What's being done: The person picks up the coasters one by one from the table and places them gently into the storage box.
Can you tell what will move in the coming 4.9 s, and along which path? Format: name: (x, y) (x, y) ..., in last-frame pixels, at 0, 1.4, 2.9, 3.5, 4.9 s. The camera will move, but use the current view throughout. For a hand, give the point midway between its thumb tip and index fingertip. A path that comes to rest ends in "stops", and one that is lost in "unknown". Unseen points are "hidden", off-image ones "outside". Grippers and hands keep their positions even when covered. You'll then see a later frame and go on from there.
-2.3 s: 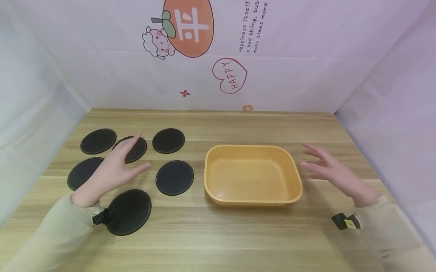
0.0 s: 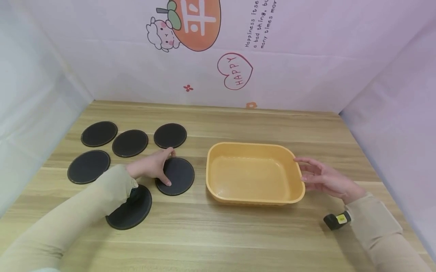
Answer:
round black coaster: (175, 176) (180, 171) (247, 131) (273, 157) (268, 176)
left hand: (178, 172) (174, 161) (237, 122) (266, 145) (262, 164)

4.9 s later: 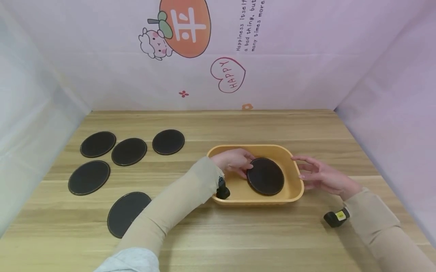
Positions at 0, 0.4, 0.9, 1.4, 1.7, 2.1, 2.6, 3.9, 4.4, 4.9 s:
left hand: (259, 164) (259, 158) (255, 146) (234, 150) (224, 152) (210, 154) (185, 167) (145, 208) (143, 214) (143, 215)

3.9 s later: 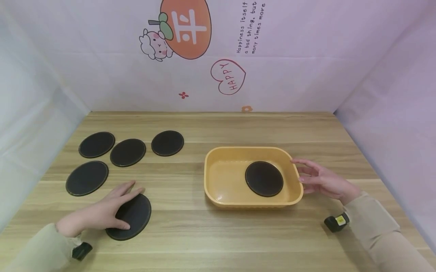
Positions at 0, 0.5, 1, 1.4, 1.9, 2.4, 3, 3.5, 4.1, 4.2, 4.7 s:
round black coaster: (128, 217) (128, 217) (128, 216) (125, 216) (123, 215) (123, 212) (132, 195) (141, 181) (165, 156) (175, 151) (213, 130)
left hand: (143, 209) (141, 216) (141, 216) (138, 215) (131, 204) (129, 196) (129, 182) (135, 171) (155, 151) (164, 146) (202, 127)

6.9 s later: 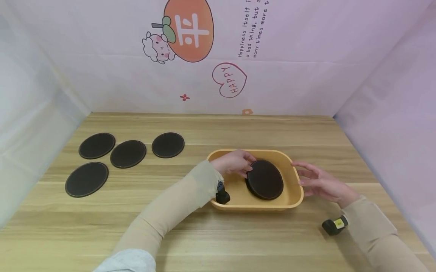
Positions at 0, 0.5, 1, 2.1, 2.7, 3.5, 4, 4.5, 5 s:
left hand: (258, 166) (254, 168) (255, 168) (252, 147) (224, 141) (196, 148) (178, 141) (179, 145) (178, 145)

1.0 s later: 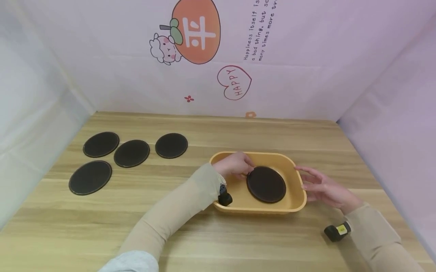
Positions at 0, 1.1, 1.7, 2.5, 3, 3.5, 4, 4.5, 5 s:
left hand: (259, 170) (256, 149) (228, 143) (200, 149) (182, 142) (183, 145) (181, 146) (183, 147) (180, 144)

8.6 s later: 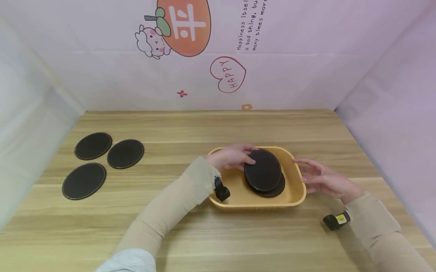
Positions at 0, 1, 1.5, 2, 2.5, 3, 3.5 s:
round black coaster: (262, 171) (261, 180) stops
left hand: (262, 156) (255, 167) (254, 165) (256, 159) (249, 149) (228, 145) (216, 151)

